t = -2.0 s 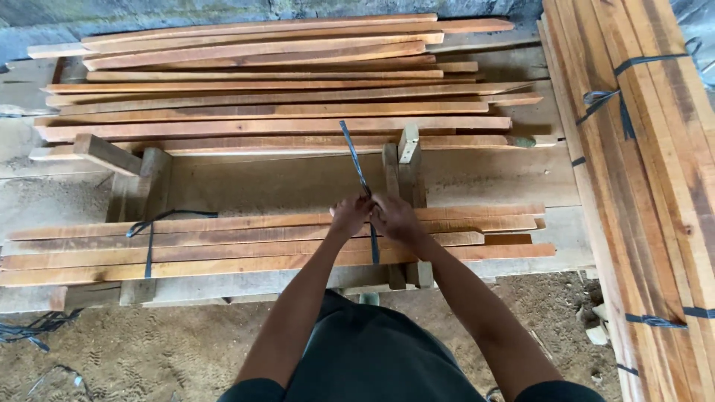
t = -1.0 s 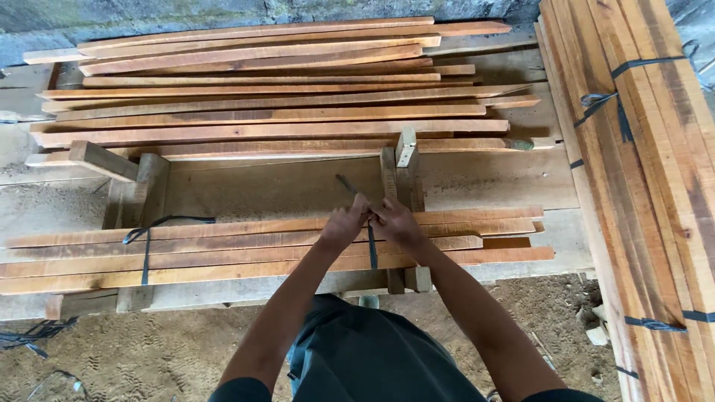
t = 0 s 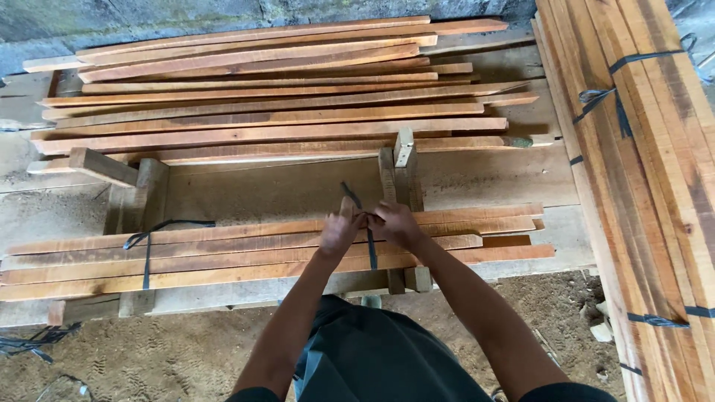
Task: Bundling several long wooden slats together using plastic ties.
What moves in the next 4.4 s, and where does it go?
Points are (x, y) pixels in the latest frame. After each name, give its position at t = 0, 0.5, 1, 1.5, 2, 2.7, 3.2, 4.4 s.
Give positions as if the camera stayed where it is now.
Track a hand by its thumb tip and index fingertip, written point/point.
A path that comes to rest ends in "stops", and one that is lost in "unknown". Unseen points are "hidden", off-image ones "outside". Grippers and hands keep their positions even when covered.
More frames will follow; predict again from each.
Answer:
left hand: (368, 216)/(352, 207) (364, 212)/(357, 210) (367, 213)/(364, 209) (377, 213)/(364, 212) (370, 210)/(361, 210) (370, 225)/(359, 226) (374, 220)/(362, 221) (367, 214)/(360, 228)
right hand: (368, 214)/(373, 218) (369, 211)/(377, 215) (375, 204)/(375, 208) (372, 203)/(376, 208) (371, 204)/(376, 206) (374, 202)/(374, 197) (379, 194)/(376, 186) (371, 186)/(373, 190)

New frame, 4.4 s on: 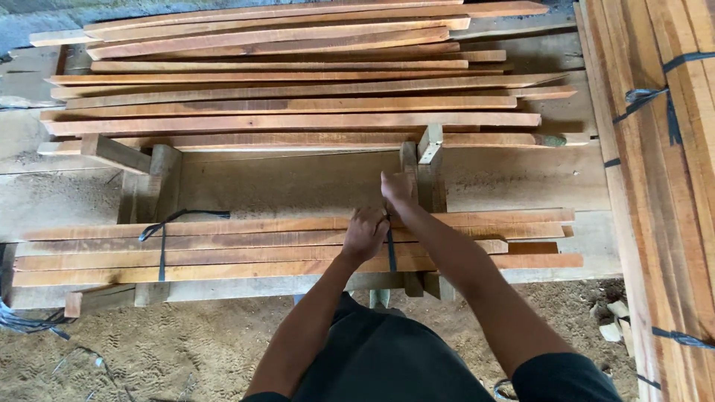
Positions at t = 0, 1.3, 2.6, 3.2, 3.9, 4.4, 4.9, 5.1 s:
bundle of wooden slats: (298, 248) (296, 242) (289, 250) (285, 251) (279, 209) (280, 214) (267, 216) (266, 217)
black plastic tie: (389, 226) (359, 195) (371, 211) (373, 214) (374, 235) (391, 209) (378, 211) (377, 210)
left hand: (386, 217)/(379, 231) (311, 213)/(305, 216) (210, 267)/(211, 230) (204, 273)/(212, 226) (199, 215)/(191, 181) (260, 225)/(244, 198) (259, 225)/(239, 201) (258, 224)/(236, 200)
right hand: (387, 181)/(390, 185) (361, 197)/(369, 205) (373, 269)/(354, 230) (372, 271)/(354, 230) (363, 218)/(372, 182) (304, 227)/(318, 199) (275, 230)/(306, 206) (275, 226)/(306, 206)

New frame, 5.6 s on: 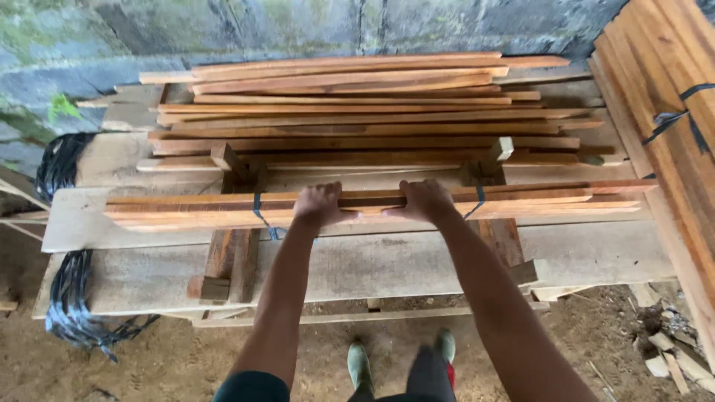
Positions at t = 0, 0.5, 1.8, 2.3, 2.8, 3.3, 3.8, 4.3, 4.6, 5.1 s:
bundle of wooden slats: (380, 205) (384, 212) (406, 213) (411, 210) (404, 212) (401, 211) (392, 211) stops
black plastic tie: (480, 198) (486, 200) (491, 230) (494, 231) (489, 232) (491, 232) (486, 212) (497, 198) (480, 228) (479, 232)
left hand: (354, 219)/(334, 195) (404, 222)/(391, 196) (500, 214)/(503, 184) (498, 212)/(501, 185) (501, 213)/(506, 186) (504, 213)/(512, 184) (490, 212)/(484, 185) (366, 220)/(350, 197) (374, 218)/(352, 197) (377, 215)/(350, 197)
right hand: (386, 215)/(407, 199) (417, 223)/(417, 198) (590, 207)/(569, 174) (582, 207)/(580, 177) (568, 210)/(569, 186) (559, 216)/(559, 187) (526, 215)/(525, 188) (512, 212)/(519, 183) (452, 216)/(467, 196) (441, 215)/(459, 196)

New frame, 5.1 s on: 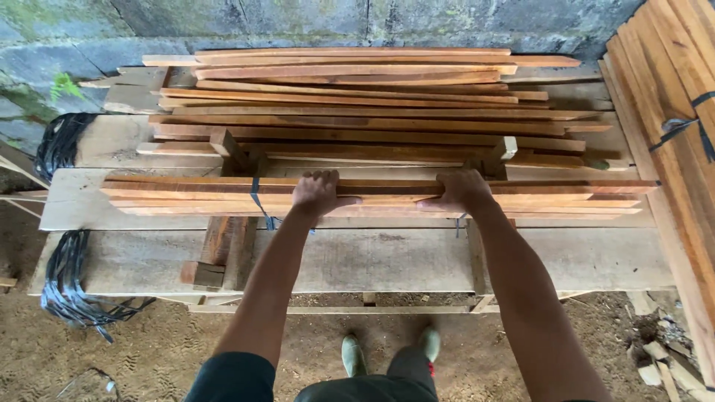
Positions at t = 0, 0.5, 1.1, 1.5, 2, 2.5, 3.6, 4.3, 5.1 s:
bundle of wooden slats: (377, 197) (376, 198) (367, 197) (362, 201) (368, 199) (345, 202) (320, 202) (322, 203) (334, 205)
black plastic tie: (458, 226) (454, 225) (453, 226) (475, 197) (466, 196) (427, 196) (387, 199) (393, 199) (414, 202)
left hand: (358, 203)/(332, 183) (356, 206)/(332, 181) (356, 208)/(330, 187) (351, 211)/(331, 186) (243, 203)/(236, 178) (221, 208)/(203, 182) (133, 213)/(110, 175) (138, 216)/(123, 193) (207, 210)/(205, 179)
right hand: (422, 206)/(442, 189) (420, 209)/(440, 189) (419, 212)/(440, 191) (404, 213)/(422, 192) (283, 208)/(309, 186) (270, 211)/(295, 192) (214, 213)/(217, 183) (211, 213)/(216, 188) (202, 216)/(210, 184)

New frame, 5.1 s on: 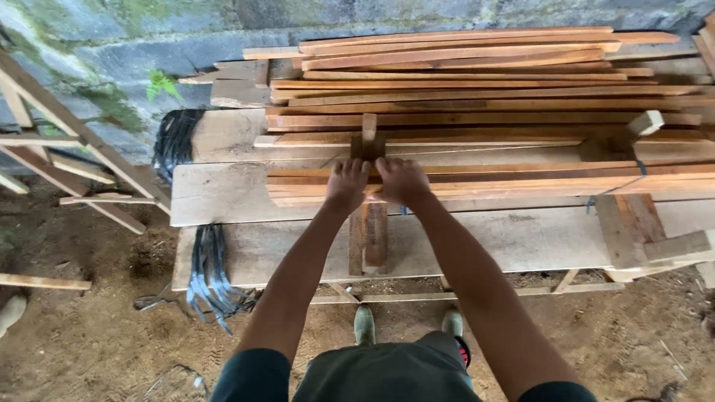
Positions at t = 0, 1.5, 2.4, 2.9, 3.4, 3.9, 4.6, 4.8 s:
bundle of wooden slats: (520, 182) (541, 174) (541, 174) (545, 173) (550, 196) (534, 182) (544, 184) (539, 185)
black plastic tie: (641, 170) (666, 162) (662, 163) (664, 164) (672, 185) (637, 176) (646, 182) (641, 185)
left hand: (357, 196)/(364, 165) (491, 192)/(483, 160) (497, 187)/(478, 164) (496, 188)/(480, 164) (506, 209)/(488, 186) (490, 187)/(477, 161) (508, 185)/(511, 160) (498, 188)/(506, 162)
right hand: (375, 200)/(385, 168) (565, 184)/(572, 166) (565, 185)/(569, 164) (567, 185)/(569, 163) (565, 207)/(570, 188) (557, 182)/(568, 153) (512, 178)/(514, 154) (515, 185)/(518, 159)

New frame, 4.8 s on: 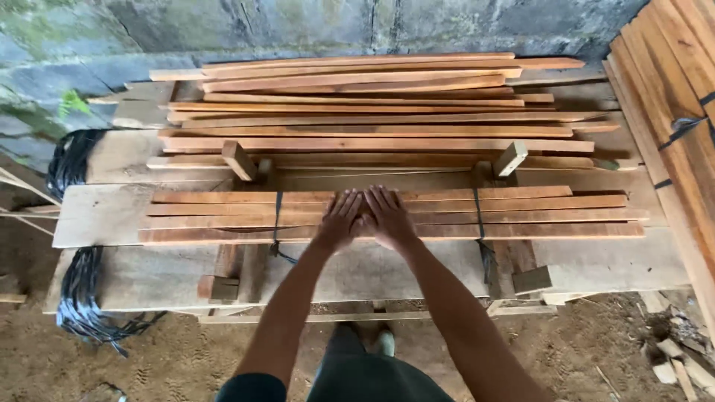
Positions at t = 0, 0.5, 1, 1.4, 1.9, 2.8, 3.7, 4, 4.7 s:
bundle of wooden slats: (389, 216) (385, 210) (381, 209) (379, 208) (373, 209) (385, 179) (387, 177) (391, 177) (389, 183)
black plastic tie: (479, 219) (473, 193) (470, 190) (470, 189) (468, 192) (498, 155) (496, 153) (495, 160) (497, 171)
left hand: (355, 216)/(359, 190) (311, 215)/(305, 191) (323, 239)/(314, 199) (302, 234)/(313, 194) (304, 231)/(313, 195) (345, 197)/(340, 160) (354, 192)/(340, 169) (355, 192)/(342, 170) (356, 195)/(347, 177)
right hand: (362, 215)/(363, 189) (427, 217)/(442, 188) (443, 232)/(436, 191) (446, 232)/(436, 191) (446, 232)/(434, 192) (435, 192)/(444, 159) (428, 189)/(445, 167) (405, 190)/(409, 167) (405, 193)/(412, 172)

